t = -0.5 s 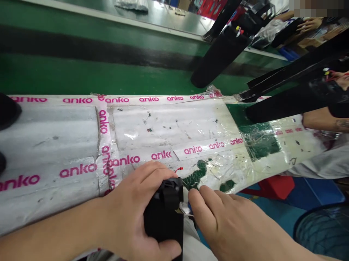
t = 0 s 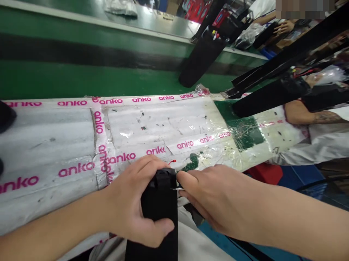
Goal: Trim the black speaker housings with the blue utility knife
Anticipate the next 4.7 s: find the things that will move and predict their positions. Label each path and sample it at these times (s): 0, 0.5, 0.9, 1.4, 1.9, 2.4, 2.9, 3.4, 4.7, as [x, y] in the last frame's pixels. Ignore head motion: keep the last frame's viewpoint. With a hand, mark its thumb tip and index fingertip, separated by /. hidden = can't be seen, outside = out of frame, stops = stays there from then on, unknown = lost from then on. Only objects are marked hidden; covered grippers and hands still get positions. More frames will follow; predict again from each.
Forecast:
blue utility knife: [181, 187] [188, 198] [184, 197] [184, 197] [183, 197] [181, 198] [176, 195] [184, 197] hidden
black speaker housing: [155, 219] [151, 218] [153, 210] [153, 209] [154, 208] [156, 208] [156, 211] [152, 216] [154, 223]
left hand: [164, 221]/[176, 182] [157, 236]/[177, 177] [159, 236]/[177, 174] [159, 236]/[178, 174] [160, 239]/[177, 173] [159, 232]/[179, 178] [160, 220]/[175, 181] [161, 230]/[181, 176] [158, 233]/[176, 175]
right hand: [201, 199]/[189, 200] [201, 195]/[182, 186] [198, 194]/[181, 189] [201, 193]/[181, 190] [200, 192]/[181, 190] [208, 203]/[181, 187] [204, 204]/[183, 194] [198, 194]/[182, 183] unknown

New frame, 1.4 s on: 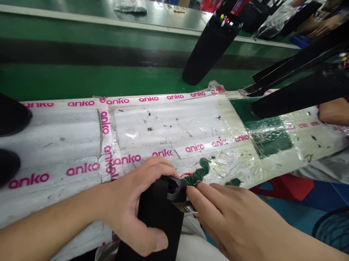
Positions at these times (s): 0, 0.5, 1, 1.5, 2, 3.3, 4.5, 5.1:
blue utility knife: [191, 208] [190, 207] [187, 208] [182, 204] [191, 208] hidden [215, 205] [211, 201]
black speaker housing: [155, 221] [156, 220] [159, 219] [159, 222] [154, 228] [155, 238] [163, 226] [158, 229]
left hand: [161, 252]/[184, 183] [162, 255]/[183, 182] [161, 246]/[185, 189] [163, 232]/[181, 190] [164, 245]/[188, 186] [160, 249]/[182, 185] [183, 258]/[196, 190] [178, 234]/[187, 197]
right hand: [210, 205]/[188, 200] [210, 204]/[188, 200] [219, 217]/[188, 196] [214, 218]/[190, 204] [207, 206]/[189, 192] unknown

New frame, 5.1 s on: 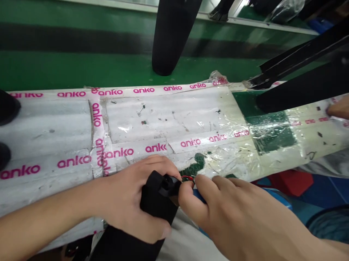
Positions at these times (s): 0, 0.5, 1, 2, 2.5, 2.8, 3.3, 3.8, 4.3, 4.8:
blue utility knife: [201, 196] [231, 174] [221, 170] [183, 196] [181, 191] [179, 189] [176, 185] [181, 187] [194, 181] [179, 184]
black speaker housing: [143, 223] [124, 221] [118, 210] [157, 211] [157, 202] [157, 201] [157, 213] [155, 214] [156, 208] [156, 218]
left hand: [163, 228]/[175, 193] [132, 214]/[159, 162] [110, 189]/[137, 153] [168, 213]/[159, 170] [171, 215]/[158, 170] [168, 214]/[156, 174] [169, 204]/[158, 173] stops
right hand: [200, 197]/[184, 190] [222, 172]/[217, 159] [211, 163]/[209, 156] [201, 195]/[180, 181] unknown

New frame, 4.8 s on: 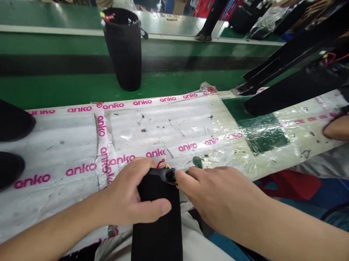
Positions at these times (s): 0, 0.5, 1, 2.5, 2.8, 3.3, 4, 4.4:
blue utility knife: [179, 185] [176, 188] [176, 191] [161, 210] [167, 201] [154, 200] [152, 197] [149, 193]
black speaker housing: [158, 217] [155, 216] [154, 210] [124, 221] [117, 223] [118, 214] [119, 210] [123, 212]
left hand: [169, 202]/[158, 178] [168, 205]/[156, 179] [168, 209]/[154, 181] [128, 241]/[141, 171] [129, 238]/[143, 184] [128, 240]/[133, 179] [135, 231]/[131, 183] [140, 218]/[129, 186]
right hand: [204, 191]/[189, 189] [195, 191]/[178, 185] [193, 191]/[176, 185] [157, 224]/[145, 207] [168, 201]/[154, 191] [168, 195]/[152, 188] [171, 195]/[153, 187] [166, 204]/[151, 189]

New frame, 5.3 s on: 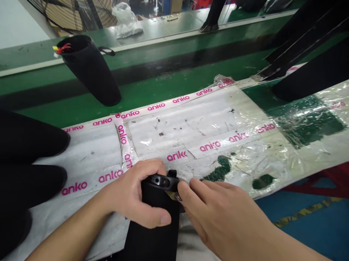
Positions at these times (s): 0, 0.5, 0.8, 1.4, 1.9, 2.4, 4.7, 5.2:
blue utility knife: [179, 197] [179, 194] [184, 204] [199, 188] [211, 176] [225, 154] hidden hidden
black speaker housing: [154, 222] [158, 220] [161, 229] [157, 223] [139, 222] [123, 225] hidden hidden
black speaker housing: [92, 70] [92, 70] [92, 70] [92, 70] [92, 70] [92, 70] [92, 70] [14, 51]
left hand: [171, 224]/[158, 189] [175, 221]/[160, 191] [180, 235]/[164, 197] [164, 226]/[152, 191] [130, 230]/[151, 186] [110, 220]/[138, 181] [93, 64]/[79, 54] [25, 23]/outside
right hand: [197, 200]/[181, 195] [206, 212]/[189, 204] [216, 217]/[187, 199] unknown

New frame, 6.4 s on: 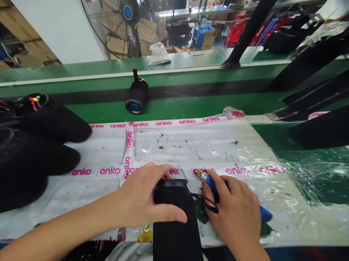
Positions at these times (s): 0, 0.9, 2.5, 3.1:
blue utility knife: [217, 187] hidden hidden [184, 211]
black speaker housing: [176, 223] [162, 225] stops
left hand: [190, 222]/[173, 170] [152, 210]/[177, 177] [162, 230]/[181, 182] [166, 236]/[181, 179]

